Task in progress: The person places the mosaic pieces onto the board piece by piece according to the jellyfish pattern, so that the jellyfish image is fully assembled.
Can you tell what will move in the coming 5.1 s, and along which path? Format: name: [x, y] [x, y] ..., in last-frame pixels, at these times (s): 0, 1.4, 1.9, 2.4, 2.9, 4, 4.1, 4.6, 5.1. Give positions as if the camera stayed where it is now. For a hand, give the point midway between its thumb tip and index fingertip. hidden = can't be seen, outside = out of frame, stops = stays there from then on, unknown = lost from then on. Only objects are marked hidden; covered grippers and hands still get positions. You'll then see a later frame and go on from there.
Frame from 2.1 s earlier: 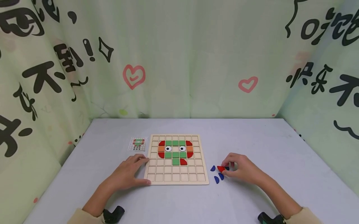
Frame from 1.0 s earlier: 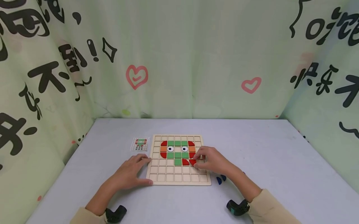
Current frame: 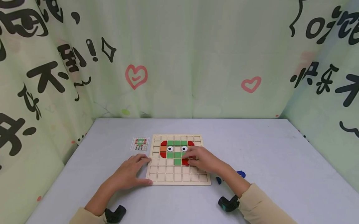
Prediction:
red quarter-circle mosaic piece: [185, 162] [175, 162] [170, 163] stops
blue semicircle mosaic piece: [215, 169] [215, 169] [215, 169] hidden hidden [216, 168] [216, 168] [213, 166] [200, 166]
right hand: [189, 160] [181, 161] [176, 162] [180, 160] [195, 159] [219, 168] [219, 168] [215, 166] [203, 166]

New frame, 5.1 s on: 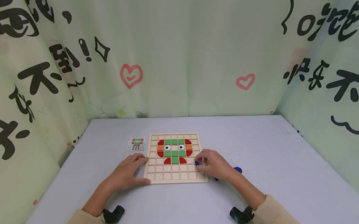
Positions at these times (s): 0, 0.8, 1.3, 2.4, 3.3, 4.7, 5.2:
blue semicircle mosaic piece: [197, 164] [186, 167] stops
blue semicircle mosaic piece: [221, 174] [221, 174] [221, 174] [221, 174] [220, 174] [208, 170] [201, 168]
right hand: [201, 164] [190, 167] [188, 167] [210, 165] [224, 172] [212, 169] [204, 168]

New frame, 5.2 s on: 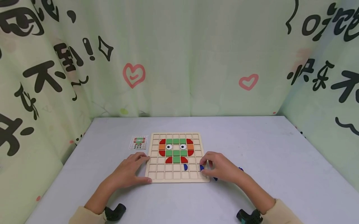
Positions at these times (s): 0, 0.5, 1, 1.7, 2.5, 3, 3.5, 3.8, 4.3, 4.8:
blue semicircle mosaic piece: [202, 168] [194, 167] [189, 171] [186, 174] stops
blue semicircle mosaic piece: [242, 170] [242, 170] [242, 170] [242, 170] hidden hidden [241, 170] [241, 170] [232, 167] [220, 166]
blue semicircle mosaic piece: [227, 165] [227, 165] [227, 165] [227, 165] [227, 165] [227, 165] [227, 165] [227, 165] [226, 164] [218, 161]
blue semicircle mosaic piece: [237, 169] [237, 169] [237, 169] [237, 169] [237, 169] [237, 169] [237, 169] [237, 169] [228, 169] [217, 167]
right hand: [205, 168] [197, 168] [192, 171] [190, 173] [209, 169] [229, 169] [242, 169] [242, 170] [234, 168] [222, 167]

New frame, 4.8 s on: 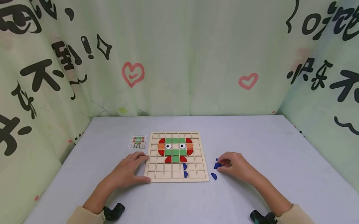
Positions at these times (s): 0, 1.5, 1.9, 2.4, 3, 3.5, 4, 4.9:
blue semicircle mosaic piece: [219, 165] [200, 163] [190, 164] [181, 165] [177, 165] stops
blue semicircle mosaic piece: [216, 166] hidden hidden hidden [209, 165] stops
right hand: [221, 166] [202, 164] [193, 166] [183, 166] [179, 166] [184, 165] [202, 161] [219, 160]

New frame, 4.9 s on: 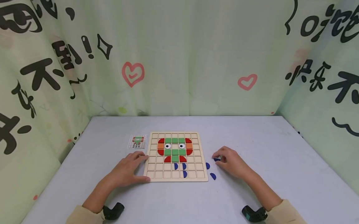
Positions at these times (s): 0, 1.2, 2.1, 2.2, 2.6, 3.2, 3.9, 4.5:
blue semicircle mosaic piece: [217, 160] [215, 162] [199, 164] [197, 165] [188, 168] [179, 172] [177, 174] [177, 175]
right hand: [218, 160] [217, 162] [202, 165] [200, 165] [191, 168] [182, 172] [182, 173] [197, 166]

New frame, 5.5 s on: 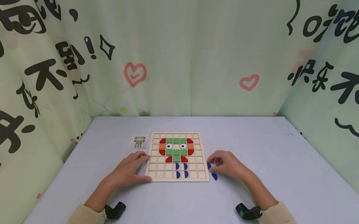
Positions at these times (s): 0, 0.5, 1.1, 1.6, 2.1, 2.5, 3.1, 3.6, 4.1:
blue semicircle mosaic piece: [209, 166] [209, 166] [210, 163] [205, 163] [200, 163] [194, 163] [182, 163] [175, 164] [170, 166]
right hand: [212, 165] [212, 166] [212, 164] [208, 164] [202, 163] [197, 163] [185, 164] [179, 165] [174, 166]

